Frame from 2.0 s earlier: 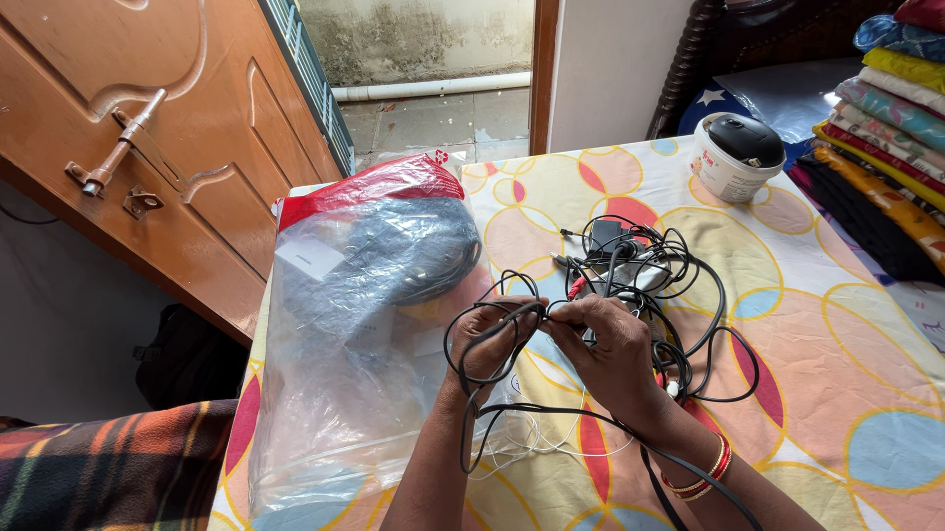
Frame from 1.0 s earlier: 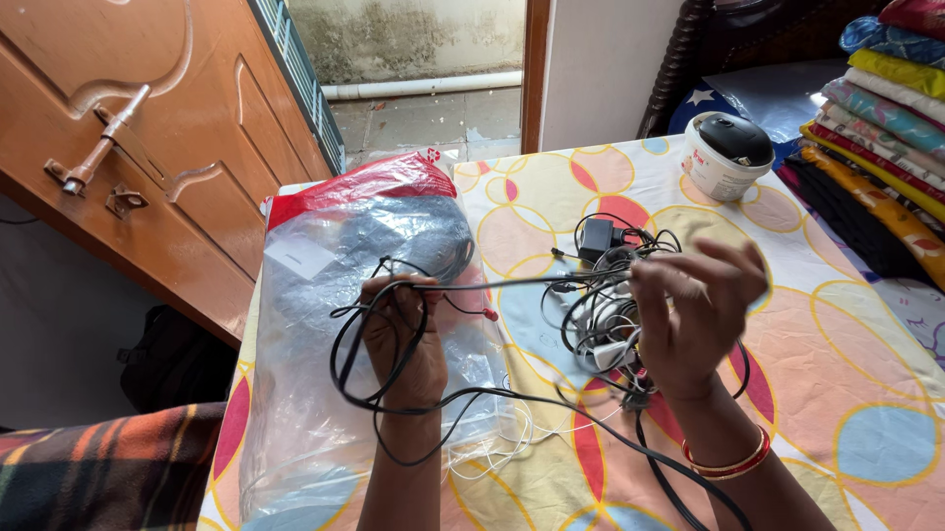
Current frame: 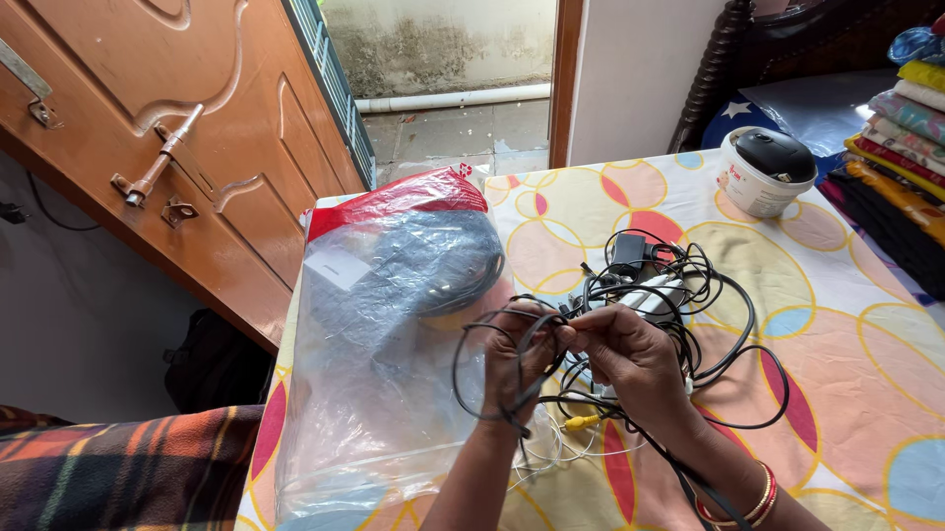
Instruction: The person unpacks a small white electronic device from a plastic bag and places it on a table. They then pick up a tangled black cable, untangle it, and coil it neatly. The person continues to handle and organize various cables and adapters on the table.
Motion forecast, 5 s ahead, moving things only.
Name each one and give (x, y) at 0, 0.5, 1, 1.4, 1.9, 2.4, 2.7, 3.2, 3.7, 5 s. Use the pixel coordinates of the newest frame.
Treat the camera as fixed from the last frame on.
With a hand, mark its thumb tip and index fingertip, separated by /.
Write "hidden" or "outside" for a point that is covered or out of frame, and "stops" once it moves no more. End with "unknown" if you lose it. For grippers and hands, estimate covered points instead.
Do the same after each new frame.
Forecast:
black AV cable with red, yellow and white plugs: (524, 354) (482, 339) (510, 350) (515, 357) (479, 354) (491, 350) (514, 351) (522, 346) (556, 334) (722, 276)
left hand: (551, 328)/(542, 311) (474, 298)/(475, 289) (554, 332)/(535, 311) (557, 332)/(545, 319) (476, 299)/(476, 296) (485, 307)/(476, 297) (533, 324)/(536, 311) (555, 334)/(563, 326) (449, 294)/(450, 284) (507, 305)/(496, 270)
right hand: (584, 338)/(579, 326) (572, 355)/(572, 316) (572, 342)/(574, 326) (568, 342)/(570, 325) (551, 371)/(567, 329) (560, 354)/(579, 339) (560, 356)/(576, 346) (573, 351)/(581, 327) (711, 273)/(715, 265) (796, 241)/(769, 247)

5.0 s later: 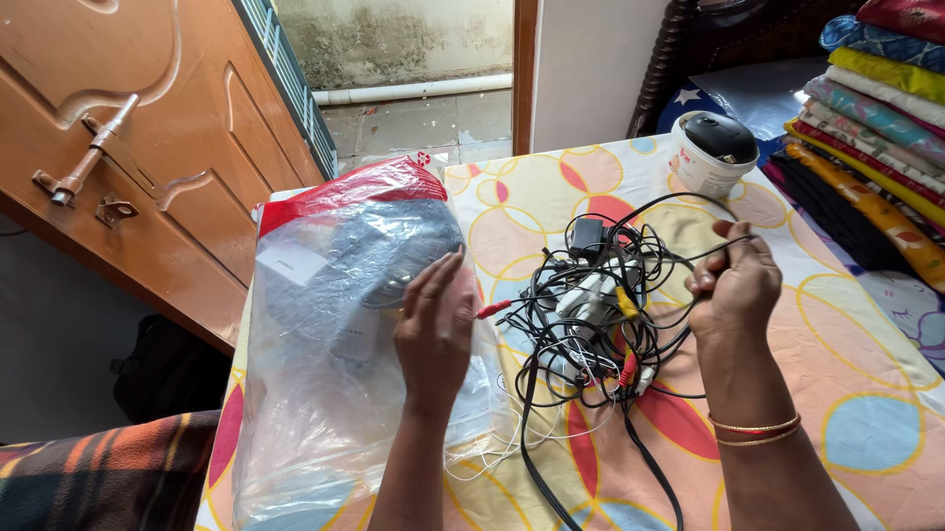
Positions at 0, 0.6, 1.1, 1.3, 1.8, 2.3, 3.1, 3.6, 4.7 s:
black AV cable with red, yellow and white plugs: (679, 258) (646, 288) (503, 275) (511, 276) (508, 292) (515, 288) (505, 284) (548, 342) (482, 269)
left hand: (470, 296)/(457, 261) (564, 351)/(567, 311) (486, 298)/(478, 291) (503, 305)/(502, 293) (468, 294)/(483, 305) (522, 328)/(514, 310) (470, 303)/(503, 285) (495, 311)/(562, 327) (405, 284)/(409, 261)
right hand: (746, 221)/(722, 228) (696, 251)/(649, 246) (646, 284)/(639, 228) (555, 310)/(555, 278) (580, 280)/(581, 283) (607, 267)/(599, 267) (548, 305)/(562, 259) (570, 291)/(566, 280) (583, 331)/(576, 309)

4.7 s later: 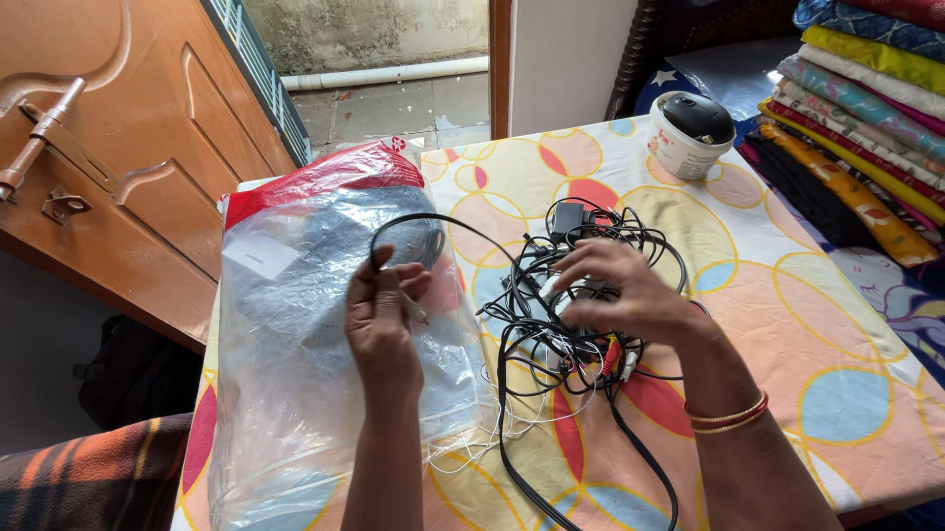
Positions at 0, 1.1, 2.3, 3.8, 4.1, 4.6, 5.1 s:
black AV cable with red, yellow and white plugs: (465, 258) (444, 250) (588, 188) (379, 70) (463, 139) (509, 71) (414, 152)
left hand: (385, 275)/(389, 251) (339, 281)/(354, 269) (619, 332)/(610, 316) outside/(168, 56) (409, 114)/(439, 147) (431, 62)/(475, 96) (67, 101)/(126, 103)
right hand: (569, 319)/(562, 297) (588, 295)/(579, 250) (657, 58)/(650, 29) (637, 179)/(630, 155) (648, 206)/(654, 118) (562, 190)/(589, 110) (662, 167)/(652, 175)

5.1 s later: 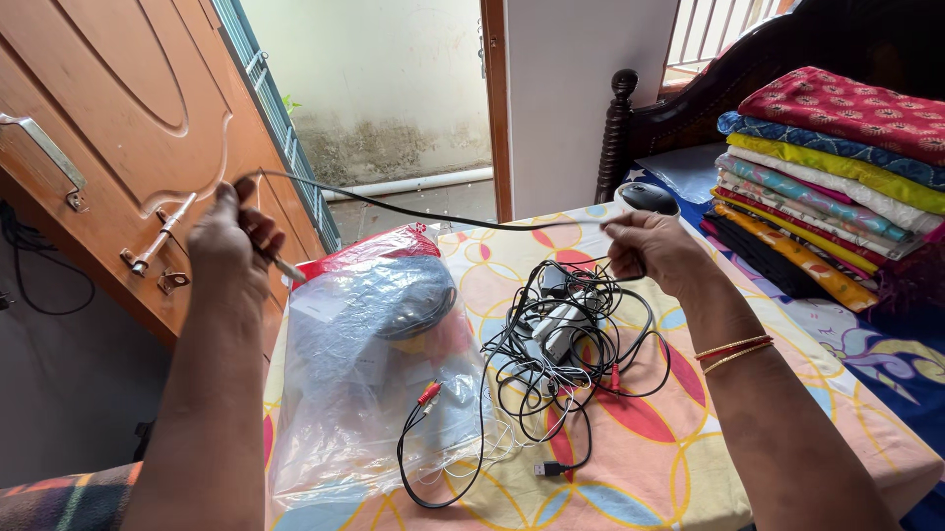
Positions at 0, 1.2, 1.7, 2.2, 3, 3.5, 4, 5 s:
black AV cable with red, yellow and white plugs: (436, 217) (496, 203) (512, 227) (505, 246) (454, 234) (469, 300) (495, 309) (467, 288)
left hand: (219, 188)/(252, 188) (492, 205)/(482, 211) (507, 235)/(519, 249) (509, 239)/(520, 259) (420, 241)/(410, 213) (458, 285)/(464, 262) (468, 300)/(507, 281) (490, 304)/(490, 268)
right hand: (614, 225)/(608, 231) (586, 227)/(607, 153) (599, 191)/(586, 185) (533, 253)/(533, 220) (494, 331)/(497, 277) (510, 302)/(510, 299) (513, 270)/(502, 257) (520, 302)/(519, 290)

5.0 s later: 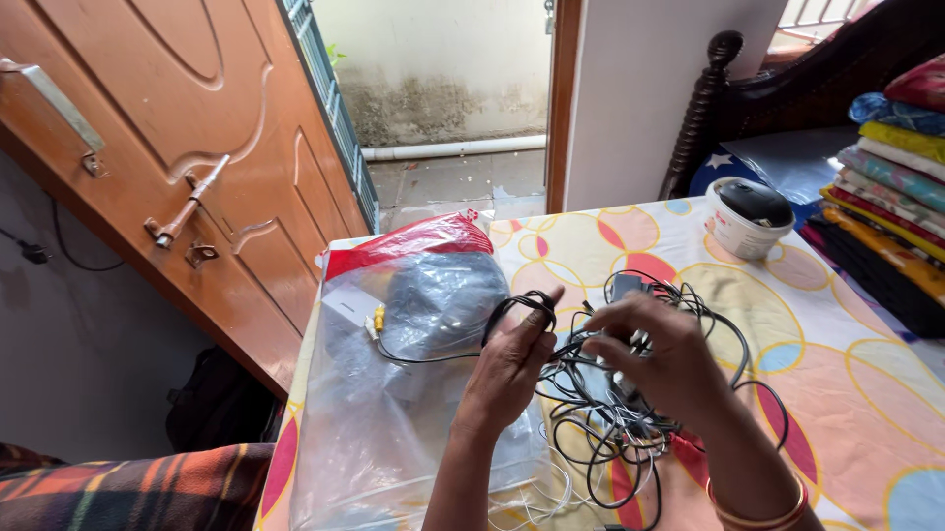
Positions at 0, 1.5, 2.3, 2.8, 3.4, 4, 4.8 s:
black AV cable with red, yellow and white plugs: (524, 317) (417, 321) (417, 310) (404, 302) (409, 308) (456, 300) (440, 312)
left hand: (551, 338)/(553, 291) (348, 340)/(369, 282) (354, 321)/(360, 269) (340, 328)/(341, 278) (355, 321)/(356, 284) (438, 306)/(451, 303) (388, 320)/(408, 339)
right hand: (593, 344)/(593, 329) (761, 279)/(815, 247) (555, 395)/(544, 360) (616, 306)/(616, 297) (778, 313)/(782, 312) (586, 318)/(596, 320) (632, 281)/(637, 275)

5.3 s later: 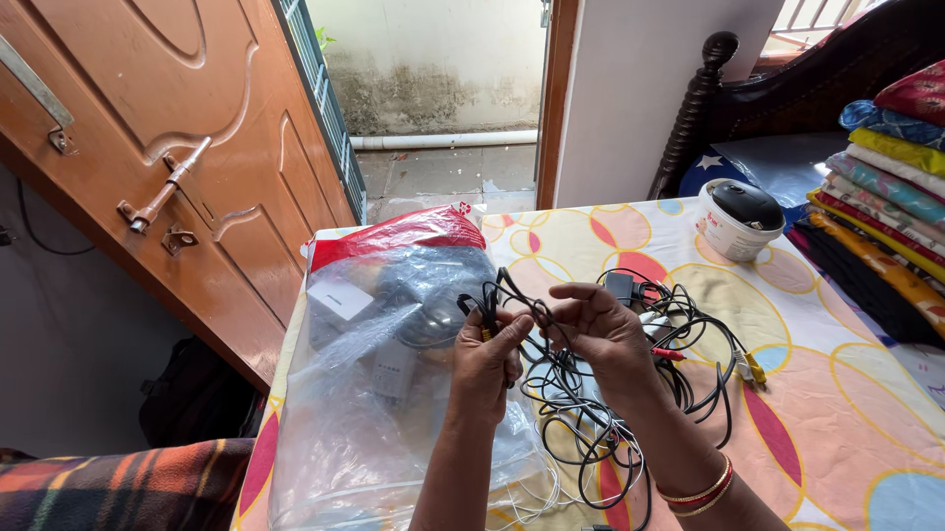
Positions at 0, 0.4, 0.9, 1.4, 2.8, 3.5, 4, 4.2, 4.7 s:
black AV cable with red, yellow and white plugs: (502, 307) (466, 310) (484, 311) (499, 317) (490, 313) (474, 314) (552, 368) (487, 337) (434, 316)
left hand: (520, 321)/(509, 321) (482, 314)/(466, 310) (502, 314)/(486, 316) (518, 319)/(499, 323) (527, 325)/(513, 328) (514, 315)/(496, 312) (523, 400)/(526, 411) (424, 343)/(459, 354) (410, 311)/(432, 311)
right hand: (555, 330)/(554, 293) (552, 336)/(549, 325) (533, 347)/(530, 336) (540, 331)/(545, 320) (697, 269)/(696, 262) (533, 364)/(532, 354) (646, 287)/(634, 273) (562, 329)/(549, 323) (507, 416)/(492, 379)

